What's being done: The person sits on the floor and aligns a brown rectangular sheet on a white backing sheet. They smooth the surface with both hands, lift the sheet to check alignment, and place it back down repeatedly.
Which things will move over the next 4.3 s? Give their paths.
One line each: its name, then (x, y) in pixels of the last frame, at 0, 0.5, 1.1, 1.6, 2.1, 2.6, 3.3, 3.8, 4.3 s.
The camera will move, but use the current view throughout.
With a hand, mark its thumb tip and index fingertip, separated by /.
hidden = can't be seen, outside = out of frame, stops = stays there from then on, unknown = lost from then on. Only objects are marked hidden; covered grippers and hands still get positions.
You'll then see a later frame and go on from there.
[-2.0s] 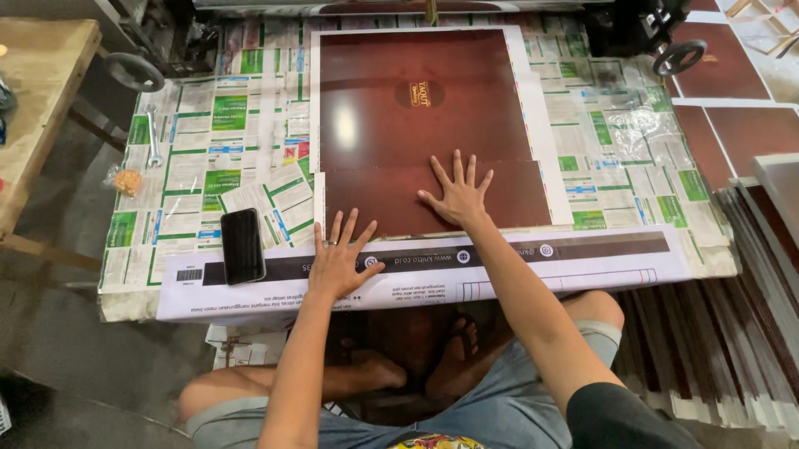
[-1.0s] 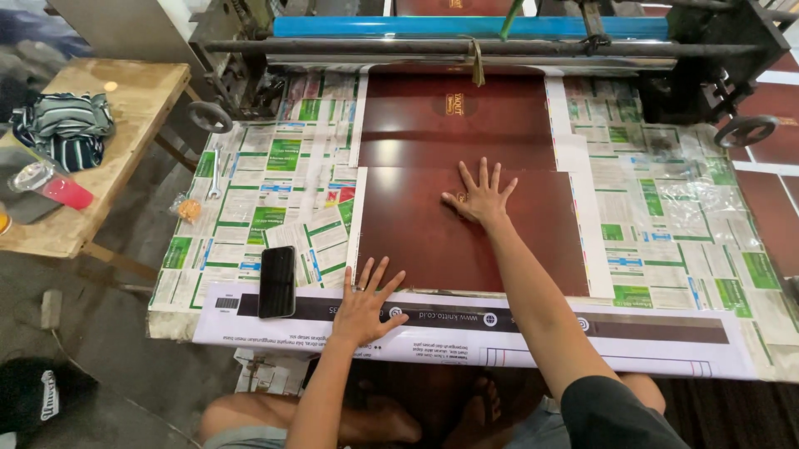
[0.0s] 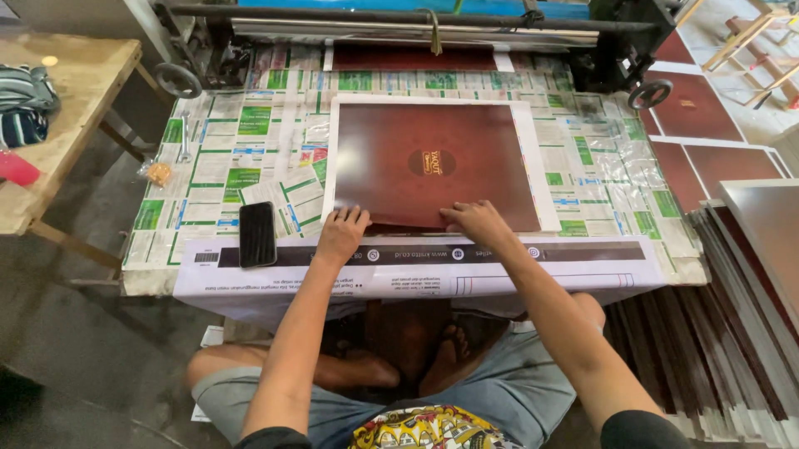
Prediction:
brown printed sheet with gold logo: (432, 165) (427, 146) (428, 114) (421, 83) (419, 67) (428, 57) (428, 57) hidden hidden
brown printed sheet with gold logo: hidden (429, 212) (429, 212) (429, 212) (429, 212) (429, 212) (428, 152) (425, 124) (422, 97)
left hand: (369, 224)/(362, 216) (386, 252)/(380, 225) (390, 252)/(382, 212) (388, 249)/(382, 213) (385, 245)/(382, 212) (386, 242)/(380, 215) (375, 249)/(366, 228) (395, 251)/(370, 209) (390, 249)/(371, 209)
right hand: (447, 226)/(443, 204) (440, 217)/(438, 196) (426, 211)/(440, 180) (422, 177)/(435, 149) (418, 152)/(433, 127) (426, 235)/(437, 200) (435, 224)/(442, 198) (428, 207)/(441, 177) (421, 175)/(436, 147)

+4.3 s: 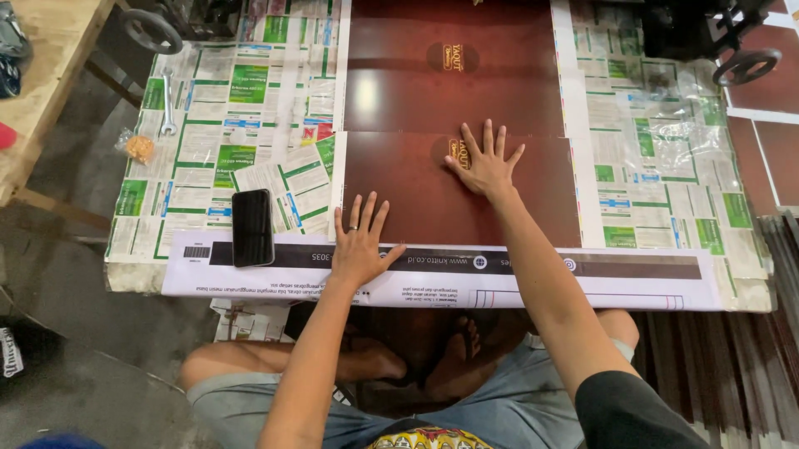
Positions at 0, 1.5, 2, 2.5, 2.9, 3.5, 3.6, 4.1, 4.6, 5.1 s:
brown printed sheet with gold logo: (452, 62) (453, 23) hidden hidden hidden hidden hidden hidden hidden hidden
brown printed sheet with gold logo: (457, 185) (473, 192) (464, 203) (468, 123) (453, 65) (467, 86) (467, 86) (467, 86) hidden hidden
brown printed sheet with gold logo: hidden (453, 197) (453, 197) (453, 197) (453, 197) (453, 197) (453, 197) (466, 159) (464, 148) (463, 109)
left hand: (404, 248)/(385, 202) (397, 249)/(396, 232) (386, 245)/(380, 214) (393, 246)/(383, 206) (396, 244)/(384, 204) (398, 242)/(386, 204) (398, 241)/(385, 204) (390, 232)/(384, 209) (397, 257)/(393, 229) (398, 254)/(395, 215)
right hand: (445, 160)/(465, 125) (478, 192)/(468, 178) (452, 244)/(468, 207) (445, 197)/(466, 158) (442, 155)/(463, 117) (434, 168)/(457, 127) (431, 208)/(451, 163) (477, 230)/(462, 205) (456, 241)/(465, 211) (456, 209)/(475, 172)

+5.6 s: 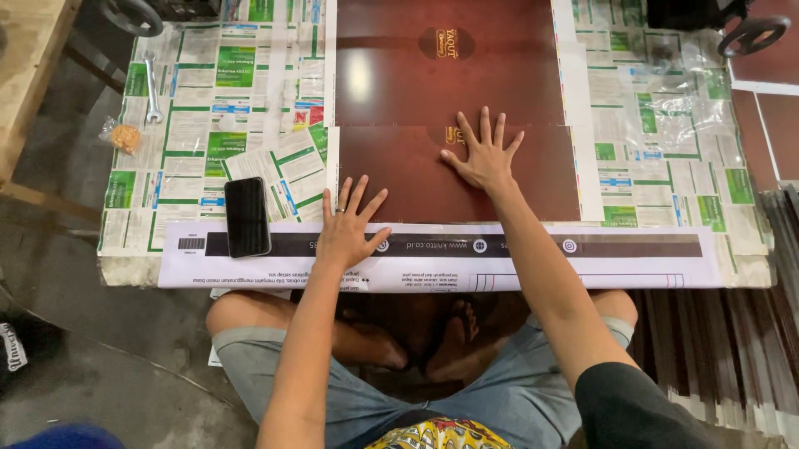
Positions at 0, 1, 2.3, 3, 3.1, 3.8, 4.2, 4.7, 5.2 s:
brown printed sheet with gold logo: (447, 50) (441, 16) hidden hidden hidden hidden hidden hidden hidden
brown printed sheet with gold logo: (452, 170) (452, 170) (455, 92) (443, 36) (440, 29) outside outside hidden hidden
brown printed sheet with gold logo: hidden hidden (450, 172) (450, 172) (450, 172) (450, 172) (451, 132) (447, 118) (445, 64)
left hand: (390, 230)/(385, 191) (386, 231)/(376, 190) (381, 232)/(376, 194) (383, 231)/(377, 193) (382, 231)/(376, 194) (377, 227)/(372, 194) (383, 230)/(388, 218) (374, 227)/(367, 197) (380, 226)/(373, 188)
right hand: (441, 155)/(461, 114) (426, 179)/(446, 137) (444, 193)/(462, 154) (435, 136)/(455, 98) (434, 131)/(453, 94) (425, 224)/(441, 180) (456, 194)/(446, 178) (448, 212)/(459, 175) (443, 168)/(462, 130)

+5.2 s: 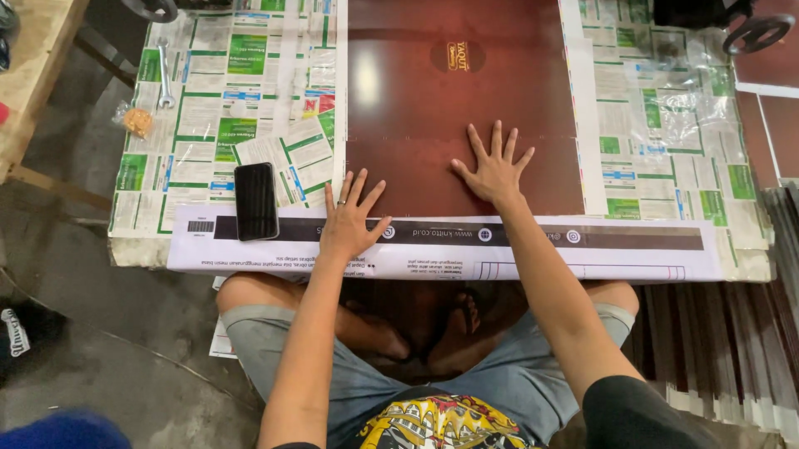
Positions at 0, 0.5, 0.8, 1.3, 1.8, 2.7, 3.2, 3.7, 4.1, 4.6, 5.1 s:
brown printed sheet with gold logo: (458, 60) (455, 24) (447, 9) outside outside hidden hidden hidden hidden hidden hidden
brown printed sheet with gold logo: (459, 177) (459, 177) (459, 177) (459, 177) (476, 92) (463, 58) (461, 31) (462, 36) hidden hidden hidden
brown printed sheet with gold logo: hidden hidden hidden hidden (457, 155) (457, 155) (457, 155) (457, 155) (473, 136) (467, 125) (459, 85)
left hand: (389, 219)/(382, 182) (390, 217)/(382, 183) (387, 219)/(379, 183) (386, 214)/(378, 184) (382, 229)/(377, 199) (384, 227)/(378, 194) (386, 226)/(378, 193) (380, 220)/(366, 180) (375, 213)/(356, 179) (359, 203)/(324, 171) (362, 206)/(339, 183)
right hand: (451, 164)/(471, 127) (446, 126)/(468, 90) (441, 111)/(462, 76) (430, 205)/(447, 159) (484, 149)/(478, 131) (455, 161)/(474, 124) (450, 126)/(469, 91) (435, 157)/(455, 112) (452, 213)/(451, 166) (457, 206)/(457, 174) (449, 177)/(467, 141)

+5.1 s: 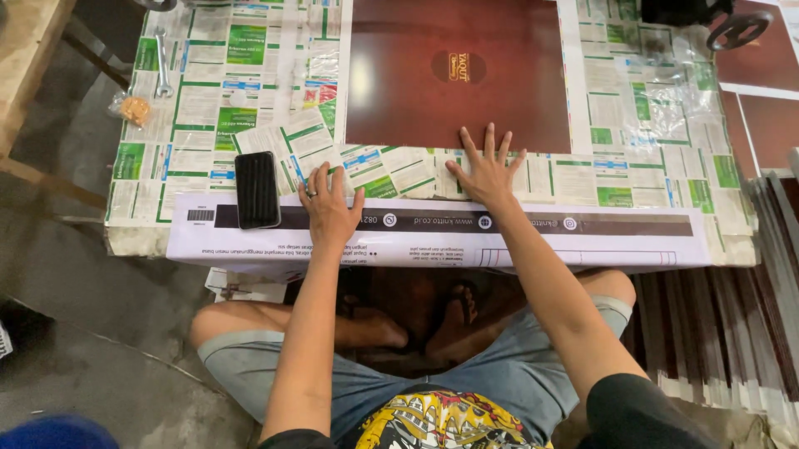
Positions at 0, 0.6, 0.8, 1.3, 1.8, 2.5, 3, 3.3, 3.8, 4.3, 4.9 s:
brown printed sheet with gold logo: (458, 71) (457, 24) (455, 28) (460, 7) (460, 7) hidden hidden hidden hidden hidden hidden
left hand: (362, 191)/(339, 169) (362, 194)/(341, 172) (362, 194)/(342, 173) (361, 194)/(339, 173) (374, 205)/(361, 181) (384, 241)/(378, 225) (408, 189)/(398, 161) (413, 194)/(403, 162) (415, 196)/(406, 165) (414, 195)/(403, 165) (502, 230)/(501, 199)
right hand: (446, 164)/(463, 129) (442, 108)/(461, 76) (440, 104)/(458, 73) (428, 100)/(449, 67) (642, 243)/(680, 235) outside outside outside outside outside outside

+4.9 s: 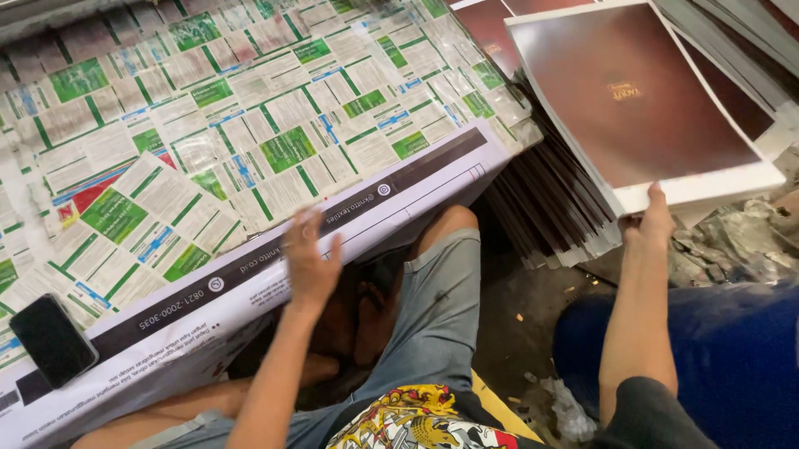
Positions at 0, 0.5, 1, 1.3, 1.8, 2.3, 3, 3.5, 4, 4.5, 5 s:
bundle of brown printed sheets: (628, 97) (591, 215) (484, 211) (309, 160) (197, 190) (200, 174) (188, 115) (175, 117) (159, 124) (166, 138) (170, 142)
left hand: (339, 235)/(318, 210) (523, 197)/(531, 203) (437, 214)/(438, 188) (283, 226)/(281, 204) (227, 255)/(227, 248) (222, 245)/(231, 241) (230, 191)/(238, 190) (197, 207)/(216, 202) (172, 221)/(197, 200) (179, 236)/(203, 204) (182, 245)/(204, 211)
right hand: (655, 188)/(656, 200) (660, 330)/(657, 316) (616, 338)/(618, 300) (490, 204)/(488, 190) (368, 189)/(372, 197) (368, 172)/(378, 178) (343, 115)/(349, 111) (166, 64)/(168, 46) (90, 69)/(123, 49) (86, 76)/(106, 54) (98, 82)/(121, 52)

